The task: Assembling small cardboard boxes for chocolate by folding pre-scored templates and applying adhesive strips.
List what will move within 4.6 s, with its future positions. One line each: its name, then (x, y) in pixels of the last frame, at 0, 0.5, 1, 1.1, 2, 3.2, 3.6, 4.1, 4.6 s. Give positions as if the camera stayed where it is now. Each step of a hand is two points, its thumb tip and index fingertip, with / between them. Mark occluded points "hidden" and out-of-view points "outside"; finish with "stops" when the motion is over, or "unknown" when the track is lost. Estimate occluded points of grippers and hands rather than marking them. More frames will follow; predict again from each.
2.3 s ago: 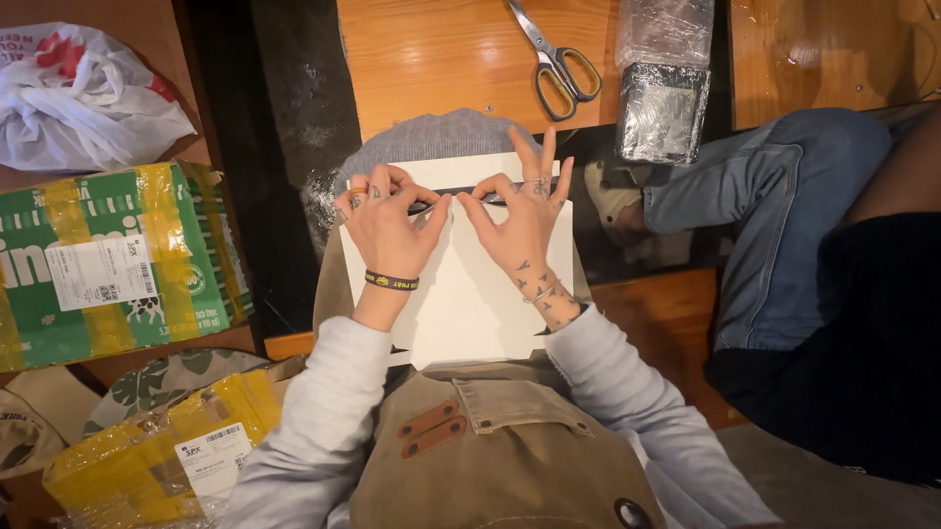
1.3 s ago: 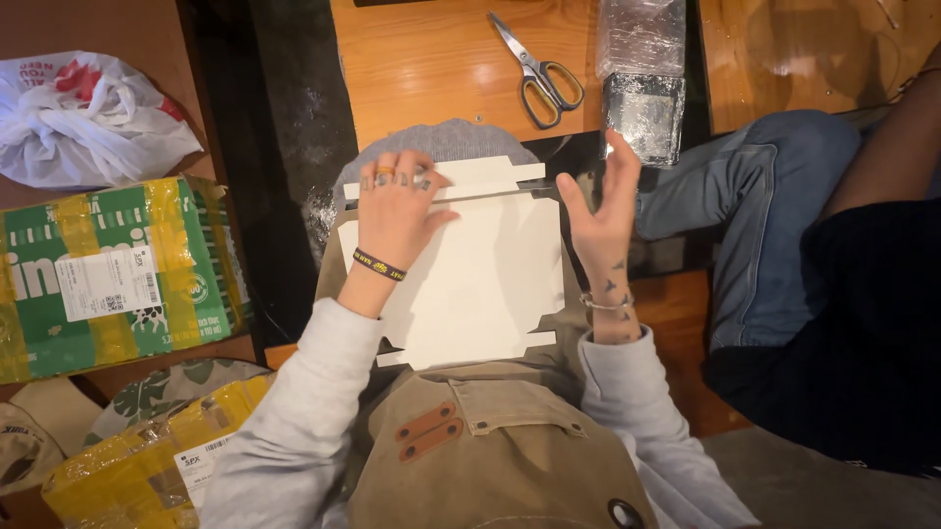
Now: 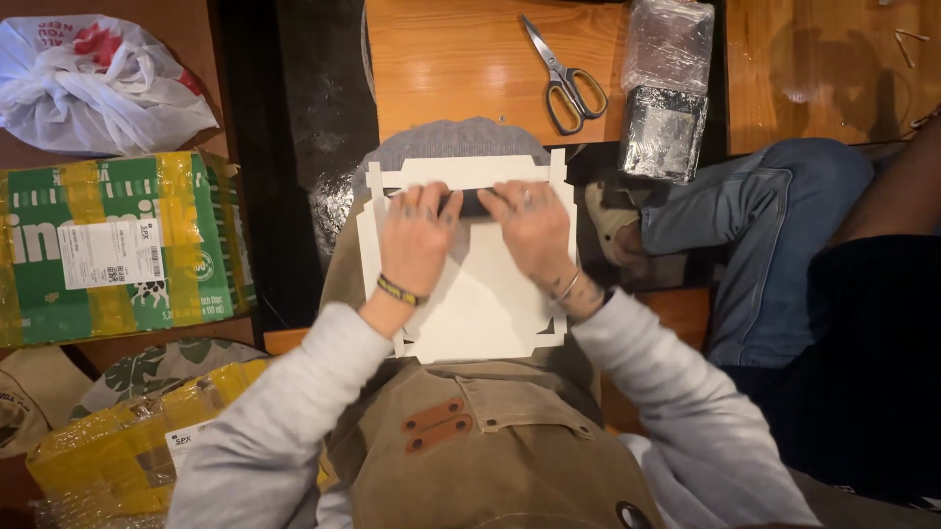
left hand: (458, 210)/(460, 195) (476, 241)/(455, 199) (464, 237)/(439, 198) (461, 228)/(447, 197) (464, 220)/(457, 179) (473, 184)/(461, 190) (469, 177)/(439, 133) (438, 168)/(419, 125) (437, 162)/(418, 130)
right hand: (489, 199)/(486, 193) (489, 243)/(463, 184) (479, 232)/(509, 175) (487, 220)/(493, 192) (489, 215)/(468, 172) (479, 188)/(490, 192) (486, 186)/(526, 154) (506, 186)/(546, 152) (592, 203)/(615, 195)

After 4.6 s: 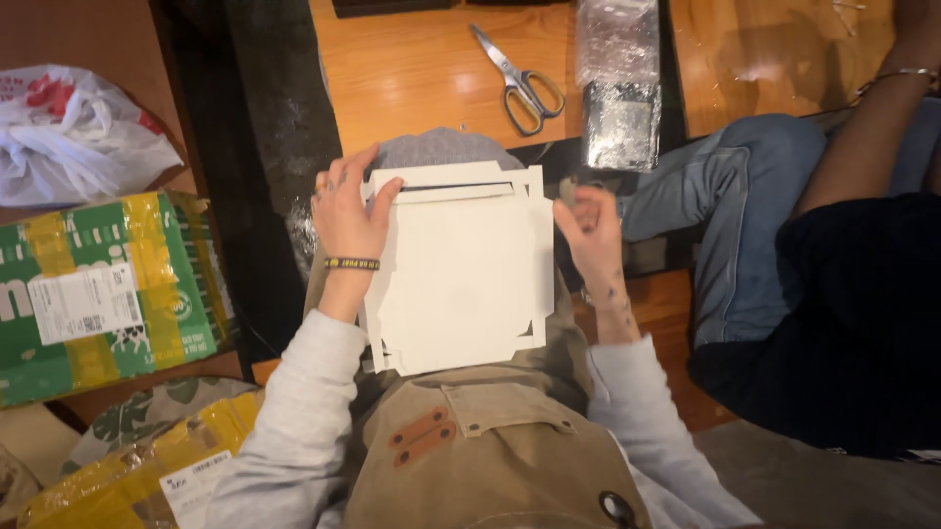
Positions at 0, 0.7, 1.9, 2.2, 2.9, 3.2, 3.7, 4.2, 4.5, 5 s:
white and black cardboard box template: (459, 276) (514, 217) (443, 292) (442, 290) (448, 286) (447, 270) (446, 281) (445, 281) (443, 281) (447, 269)
left hand: (399, 180)/(376, 151) (297, 195)/(294, 166) (453, 274)/(420, 234) (443, 274)/(416, 232) (412, 257)/(406, 224) (412, 203)/(406, 186) (423, 221)/(419, 209) (432, 244)/(415, 203) (431, 242)/(399, 202) (417, 182)/(410, 177)
right hand: (556, 204)/(577, 193) (610, 162)/(611, 141) (466, 254)/(429, 219) (454, 261)/(434, 208) (462, 240)/(460, 212) (454, 191)/(458, 182) (464, 202)/(452, 193) (459, 237)/(427, 195) (467, 232)/(467, 178) (455, 182)/(459, 169)

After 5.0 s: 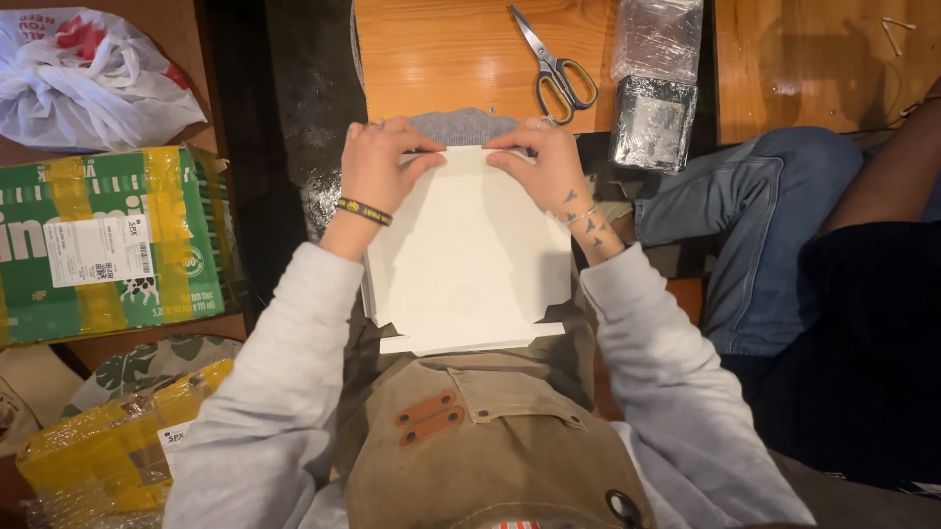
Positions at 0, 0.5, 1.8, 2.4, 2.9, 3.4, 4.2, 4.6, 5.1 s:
white and black cardboard box template: (466, 250) (466, 260) (469, 266) (506, 222) (474, 235) (468, 261) (462, 269) (466, 267) (464, 254)
left hand: (445, 157)/(438, 152) (450, 199)/(437, 197) (433, 190)/(363, 116) (462, 154)/(446, 142) (434, 177)/(372, 75) (437, 173)/(435, 173) (457, 240)/(442, 196) (454, 209)/(444, 187) (450, 168)/(436, 161)
right hand: (484, 161)/(489, 149) (488, 192)/(488, 189) (497, 188)/(556, 139) (581, 223)/(614, 155) (505, 153)/(492, 133) (489, 180)/(494, 175) (468, 245)/(483, 177) (492, 203)/(489, 189) (478, 164)/(486, 162)

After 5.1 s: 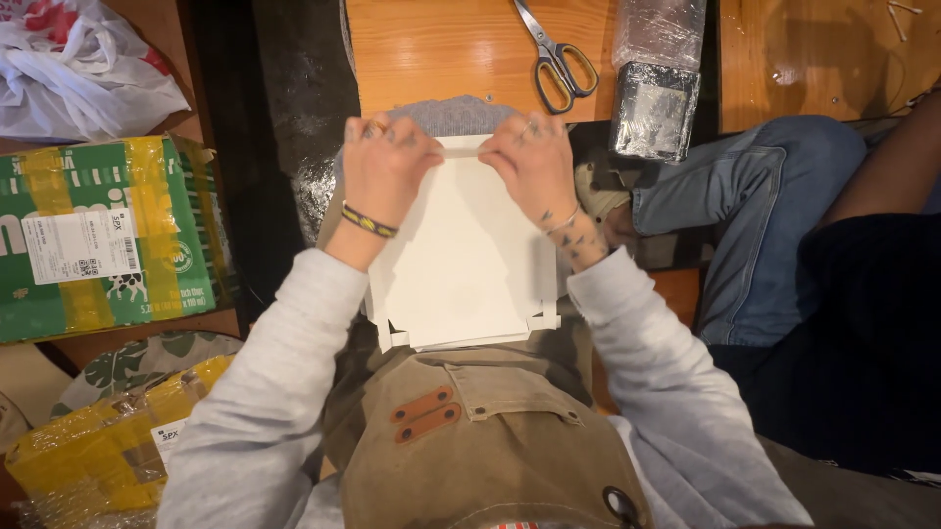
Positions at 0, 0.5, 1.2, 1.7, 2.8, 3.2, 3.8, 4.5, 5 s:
left hand: (447, 157)/(433, 150) (440, 205)/(440, 164) (443, 190)/(436, 169) (452, 176)/(440, 182) (444, 158)/(380, 120) (385, 180)/(321, 142) (434, 207)/(420, 167) (475, 134)/(464, 136) (356, 205)/(345, 199)
right hand: (477, 153)/(485, 151) (482, 205)/(471, 155) (475, 178)/(478, 173) (466, 177)/(474, 177) (513, 153)/(605, 79) (594, 208)/(613, 204) (536, 219)/(579, 181) (448, 277)/(464, 217) (573, 240)/(578, 226)

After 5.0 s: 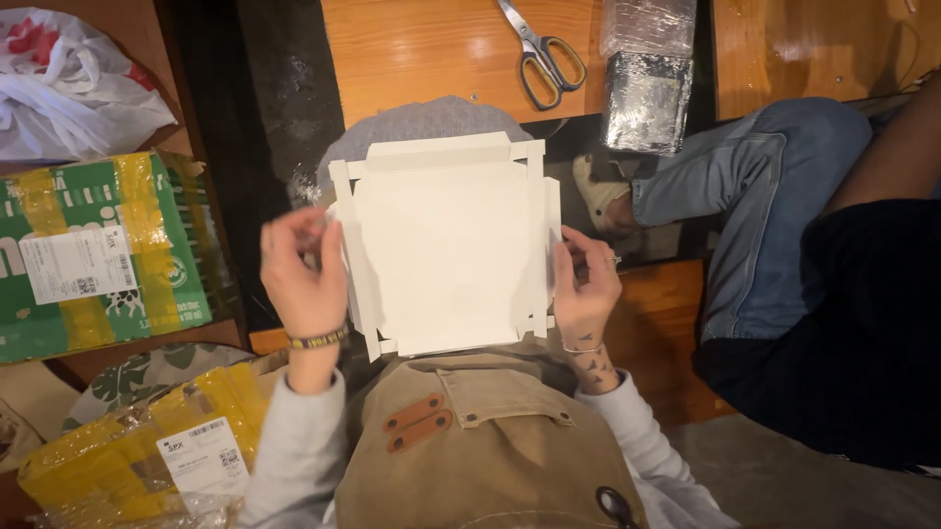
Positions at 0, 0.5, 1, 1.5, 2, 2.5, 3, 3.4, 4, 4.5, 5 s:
left hand: (332, 221)/(320, 216) (362, 263)/(352, 259) (381, 256)/(356, 240) (375, 243)/(377, 240) (368, 223)/(347, 176) (375, 227)/(370, 171) (373, 229)/(383, 187) (373, 228)/(386, 188) (372, 222)/(383, 203) (385, 214)/(388, 206) (389, 206)/(389, 206)
right hand: (558, 245)/(562, 231) (530, 251)/(540, 243) (499, 245)/(521, 218) (513, 244)/(515, 194) (505, 220)/(522, 160) (504, 223)/(495, 164) (507, 219)/(489, 176) (501, 220)/(483, 176) (506, 225)/(489, 183) (506, 219)/(493, 189) (502, 194)/(489, 192)

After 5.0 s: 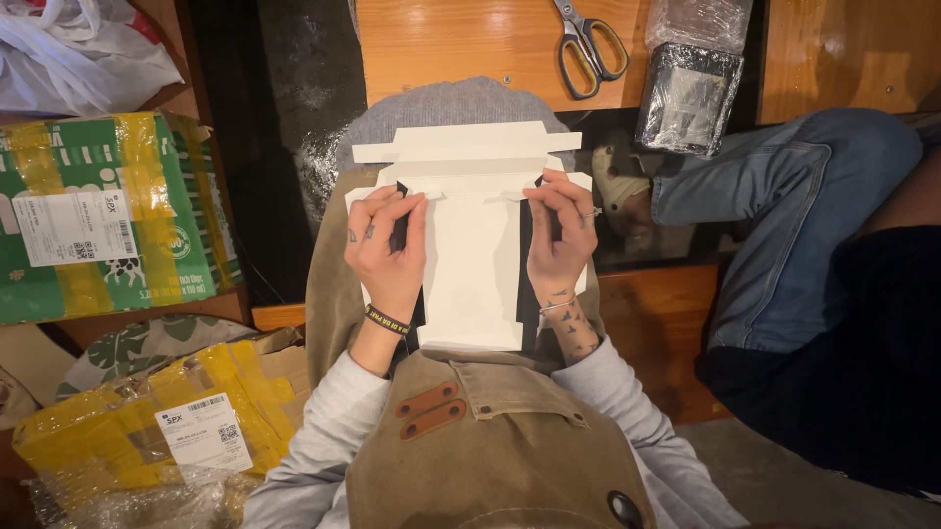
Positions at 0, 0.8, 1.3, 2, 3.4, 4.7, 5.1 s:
white and black cardboard box template: (470, 259) (471, 266) (470, 268) (467, 273) (474, 276) (489, 267) (506, 253)
left hand: (417, 199)/(417, 199) (420, 201)/(420, 202) (423, 196)/(362, 178) (425, 199)/(360, 152) (432, 208)/(425, 177) (461, 197)/(447, 188) (429, 203)/(464, 172)
right hand: (538, 194)/(525, 192) (540, 199)/(523, 198) (533, 199)/(525, 200) (527, 194)/(562, 195) (515, 203)/(522, 181) (526, 168)/(511, 144) (481, 180)/(515, 173)

